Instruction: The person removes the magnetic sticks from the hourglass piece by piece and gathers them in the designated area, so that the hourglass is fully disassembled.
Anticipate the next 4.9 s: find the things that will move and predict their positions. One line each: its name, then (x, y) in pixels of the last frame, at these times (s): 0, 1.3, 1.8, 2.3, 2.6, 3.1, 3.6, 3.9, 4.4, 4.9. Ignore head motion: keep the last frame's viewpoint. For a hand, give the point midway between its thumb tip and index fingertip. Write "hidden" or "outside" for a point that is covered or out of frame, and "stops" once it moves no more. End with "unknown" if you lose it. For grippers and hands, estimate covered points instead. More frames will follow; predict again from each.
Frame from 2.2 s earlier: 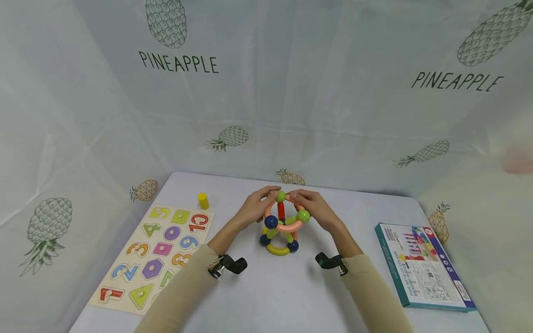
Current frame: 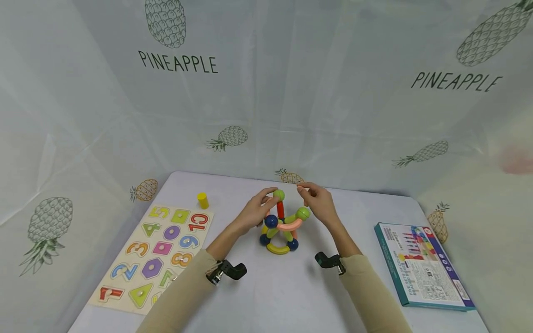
pink curved magnetic stick: (305, 191) (312, 215) stops
green magnetic ball: (279, 195) (286, 200) (288, 205) (288, 205) (288, 205) (288, 204) (288, 204) (289, 202) (301, 198) (311, 227)
red straight magnetic stick: (280, 210) (285, 216) (285, 220) (284, 220) (284, 220) (285, 219) stops
pink curved magnetic stick: (290, 227) (286, 234) (282, 239) (282, 239) (281, 239) (282, 238) (282, 237) (282, 237) (281, 236) (278, 234)
left hand: (279, 195) (280, 203) (282, 207) (280, 207) (280, 208) (280, 207) (280, 207) (280, 207) (280, 206) (277, 203)
right hand: (299, 189) (311, 215) (304, 201) (286, 205) (286, 206) (287, 205) (286, 207) (287, 205) (301, 199) (312, 230)

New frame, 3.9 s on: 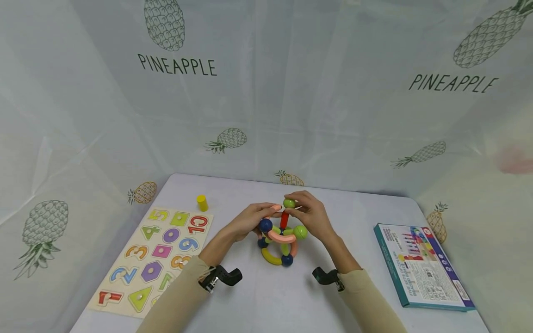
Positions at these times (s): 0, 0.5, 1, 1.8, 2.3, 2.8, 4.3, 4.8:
green magnetic ball: (289, 203) (300, 199) (311, 228) (311, 259) stops
right hand: (287, 206) (301, 201) (312, 232) (311, 263) (310, 262) (305, 230) (282, 218) (285, 215)

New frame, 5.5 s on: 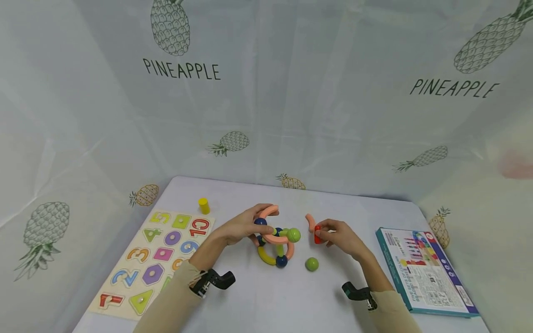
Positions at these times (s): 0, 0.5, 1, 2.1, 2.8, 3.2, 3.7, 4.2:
red straight magnetic stick: (317, 235) (322, 247) stops
pink curved magnetic stick: (268, 211) (268, 209) (268, 208) (273, 208) (279, 202) (281, 205) (281, 210) (280, 210)
dark blue magnetic ball: (261, 223) (260, 221) (259, 219) (261, 216) (263, 209) stops
pink curved magnetic stick: (275, 240) (273, 238) (272, 238) (270, 236) (268, 229) stops
left hand: (276, 220) (274, 218) (272, 218) (275, 216) (274, 207) stops
right hand: (319, 234) (323, 248) (324, 246) (282, 209) (283, 204) (287, 204) (279, 210) (278, 211)

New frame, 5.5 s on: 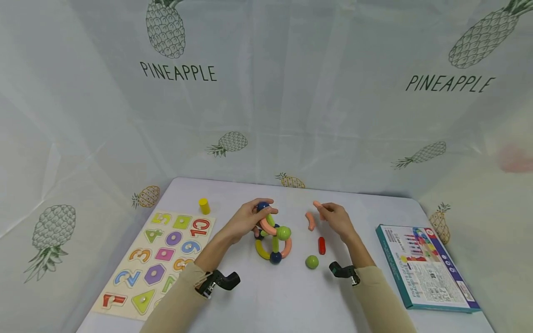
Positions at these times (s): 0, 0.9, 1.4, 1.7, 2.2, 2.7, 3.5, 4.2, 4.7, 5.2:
pink curved magnetic stick: (320, 207) (317, 220) stops
dark blue magnetic ball: (263, 207) (262, 207) (263, 206) (264, 205) (267, 204) (270, 202) (280, 202) stops
pink curved magnetic stick: (267, 227) (267, 227) (266, 226) (265, 225) (266, 222) (266, 222) (266, 217) stops
right hand: (320, 211) (321, 221) (319, 221) (320, 215) (279, 204) (270, 206) (280, 206) (277, 205) stops

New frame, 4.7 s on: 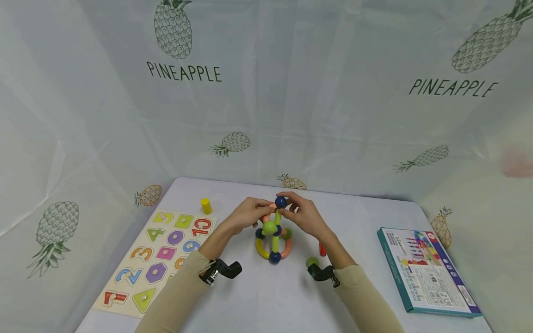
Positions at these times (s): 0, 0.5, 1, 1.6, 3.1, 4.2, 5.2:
dark blue magnetic ball: (281, 202) (281, 202) (285, 199) (300, 207) (301, 262) (300, 258) (300, 258)
right hand: (279, 205) (279, 205) (283, 202) (299, 209) (302, 266) (298, 245) (278, 220)

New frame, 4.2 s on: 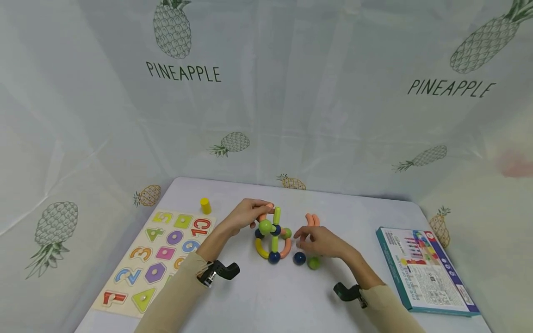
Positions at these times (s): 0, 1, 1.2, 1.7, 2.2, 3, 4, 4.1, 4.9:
lime straight magnetic stick: (277, 216) (279, 215) (284, 211) (315, 212) (331, 238) (328, 247) hidden hidden (330, 249)
pink curved magnetic stick: (263, 215) (263, 215) (264, 215) (264, 215) (264, 214) (266, 213) (270, 211) (272, 210) (289, 206)
left hand: (274, 208) (273, 208) (273, 208) (273, 208) (276, 207) (277, 205) (282, 204) (281, 203) (277, 225)
right hand: (298, 245) (278, 219) (285, 215) (317, 212) (333, 237) (332, 243) (275, 212) (276, 212) (291, 209)

